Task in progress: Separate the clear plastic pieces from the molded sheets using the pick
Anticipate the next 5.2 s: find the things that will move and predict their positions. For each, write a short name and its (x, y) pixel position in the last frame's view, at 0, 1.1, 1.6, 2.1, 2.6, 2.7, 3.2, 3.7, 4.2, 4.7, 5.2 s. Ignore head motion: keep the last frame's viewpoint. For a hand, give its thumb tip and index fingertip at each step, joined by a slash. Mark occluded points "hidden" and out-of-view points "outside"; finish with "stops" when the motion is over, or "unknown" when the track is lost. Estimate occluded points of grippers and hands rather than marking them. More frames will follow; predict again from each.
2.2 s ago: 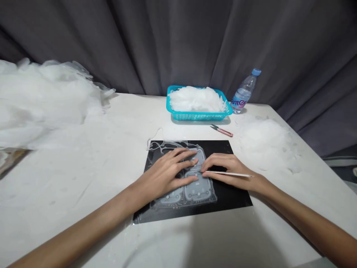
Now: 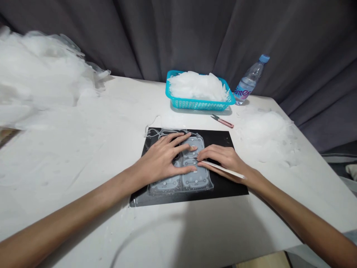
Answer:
white flat pick tool: (223, 170) (234, 140) (210, 149) (200, 142) (214, 133) (214, 144) (209, 144) (212, 143) (217, 143) (213, 144) (212, 149)
clear square plastic piece: (193, 147) (188, 141) (184, 158) (188, 158) (188, 155) (189, 155) (189, 150) stops
left hand: (195, 170)/(194, 149) (182, 134)/(181, 150) (189, 154)/(183, 152) (188, 154)/(186, 160) (187, 150)/(186, 155) (188, 149)/(187, 153) (185, 147)/(186, 149) (187, 149)/(188, 145) (188, 150)/(188, 140) (186, 149)/(187, 131) (184, 150)/(190, 142)
right hand: (203, 165)/(199, 164) (203, 136)/(196, 138) (193, 137)/(189, 145) (188, 144)/(190, 147) (199, 127)/(200, 130) (197, 142)/(197, 142) (197, 143)/(198, 146) (198, 140)/(198, 142) (200, 140)/(198, 140) (197, 140)/(192, 136) (198, 157)/(188, 144)

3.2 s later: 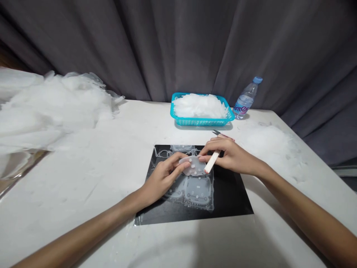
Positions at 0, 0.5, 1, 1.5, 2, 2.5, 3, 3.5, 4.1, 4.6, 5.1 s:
white flat pick tool: (211, 162) (214, 160) (218, 160) (216, 160) (214, 166) (216, 170) (214, 172) (218, 168) (214, 184) (210, 175) (216, 166)
clear square plastic piece: (194, 166) (193, 164) (193, 165) (193, 165) (191, 166) (189, 167) (187, 166) (186, 163) (185, 166) (190, 170) (195, 162)
left hand: (189, 164)/(190, 165) (191, 166)/(192, 161) (192, 167)/(192, 157) (190, 166)/(190, 148) (188, 167)/(193, 159) (188, 170)/(194, 164) (188, 177)/(187, 164) (188, 167)/(186, 162) (190, 171)/(186, 170) (189, 168)/(188, 167) (196, 184)/(190, 166)
right hand: (200, 161)/(201, 163) (201, 158)/(201, 159) (202, 157)/(201, 157) (200, 157)/(195, 152) (201, 174)/(192, 160) (197, 173)/(192, 170) (195, 175)/(186, 163) (197, 165)/(189, 147) (195, 173)/(184, 155) (194, 169)/(190, 164) (200, 156)/(198, 156)

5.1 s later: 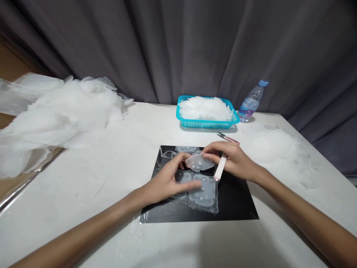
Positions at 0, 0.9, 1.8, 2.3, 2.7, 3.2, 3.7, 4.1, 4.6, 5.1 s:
white flat pick tool: (220, 167) (224, 103) (242, 182) (240, 183) (237, 187) (242, 186) (242, 187) (234, 195) (235, 173) (233, 193)
clear molded plastic sheet: (191, 188) (187, 165) (190, 163) (190, 165) stops
left hand: (200, 184)/(195, 166) (200, 187)/(205, 182) (202, 205)/(210, 187) (202, 209)/(211, 189) (203, 207)/(211, 189) (201, 207)/(212, 189) (202, 206)/(211, 189) (201, 203)/(208, 191) (199, 203)/(209, 189) (196, 169)/(197, 161)
right hand: (205, 157)/(203, 157) (224, 92)/(219, 98) (218, 184)/(214, 183) (216, 186)/(213, 186) (216, 186)/(211, 188) (224, 184)/(215, 186) (221, 187)/(215, 187) (214, 187)/(207, 182) (215, 163)/(210, 164) (210, 180)/(204, 173)

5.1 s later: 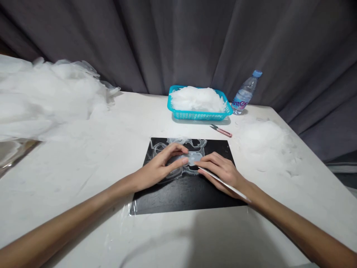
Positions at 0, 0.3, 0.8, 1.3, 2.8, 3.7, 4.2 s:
white flat pick tool: (223, 183) (226, 195) (231, 185) (224, 186) (215, 186) (219, 179) (229, 177)
clear molded plastic sheet: (180, 159) (176, 170) (177, 169) (177, 169) (179, 173) (188, 172) (198, 163)
left hand: (187, 161)/(188, 153) (195, 156)/(187, 161) (195, 161)/(193, 162) (202, 166)/(191, 172) (204, 177)/(195, 180) (194, 164)/(193, 154) (194, 174)/(194, 167)
right hand: (201, 172)/(195, 165) (200, 176)/(192, 168) (219, 158)/(205, 151) (205, 171)/(203, 173) (205, 172)/(207, 177) (220, 173)/(220, 174) (229, 170)/(235, 177)

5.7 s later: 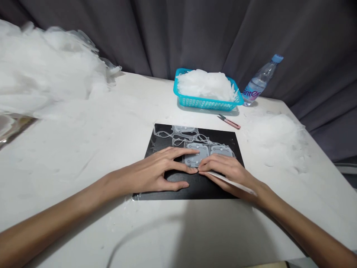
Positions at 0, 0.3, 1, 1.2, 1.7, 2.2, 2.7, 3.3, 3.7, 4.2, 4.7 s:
white flat pick tool: (229, 182) (233, 182) (234, 178) (230, 183) (220, 188) (231, 165) (246, 168) (242, 174) (245, 189) (218, 171) (200, 155)
clear molded plastic sheet: (199, 150) (200, 150) (199, 150) (199, 149) (199, 147) (194, 148) (202, 149) (195, 152) (196, 153) (196, 159) (201, 163)
left hand: (185, 186)/(198, 173) (184, 183)/(198, 172) (185, 185)/(199, 172) (184, 184)/(196, 171) (197, 166)/(189, 173) (189, 168)/(185, 173) (190, 149)/(181, 167) (194, 155)/(194, 160) (196, 157)/(194, 161) (194, 166)/(191, 160) (192, 162)/(190, 167)
right hand: (205, 174)/(199, 177) (209, 170)/(205, 177) (211, 174)/(206, 177) (207, 174)/(202, 176) (202, 168)/(197, 160) (211, 151)/(205, 151) (216, 154)/(209, 153) (211, 165)/(207, 165) (218, 162)/(207, 163) (201, 156)/(195, 145) (197, 154)/(197, 156)

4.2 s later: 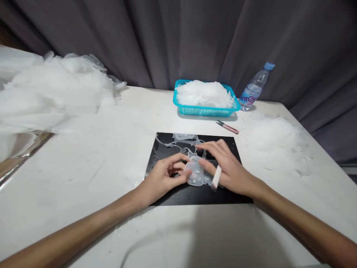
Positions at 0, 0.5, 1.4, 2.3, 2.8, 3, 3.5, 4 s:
white flat pick tool: (216, 176) (199, 161) (210, 154) (206, 157) (203, 161) (201, 165) (342, 100) (275, 127)
clear molded plastic sheet: (196, 165) (201, 169) (200, 163) (196, 165) (195, 164) (196, 163) (309, 114) (268, 140)
left hand: (193, 172)/(191, 166) (192, 168)/(190, 173) (188, 164)/(184, 165) (190, 166)/(191, 165) (189, 162)/(188, 165) (187, 159)/(184, 158) (181, 154)/(178, 152) (183, 155)/(179, 155)
right hand: (200, 163)/(194, 152) (196, 160)/(196, 162) (198, 156)/(196, 154) (198, 159)/(195, 163) (194, 163)/(189, 157) (196, 159)/(196, 161) (314, 90)/(304, 92) (268, 130)/(268, 128)

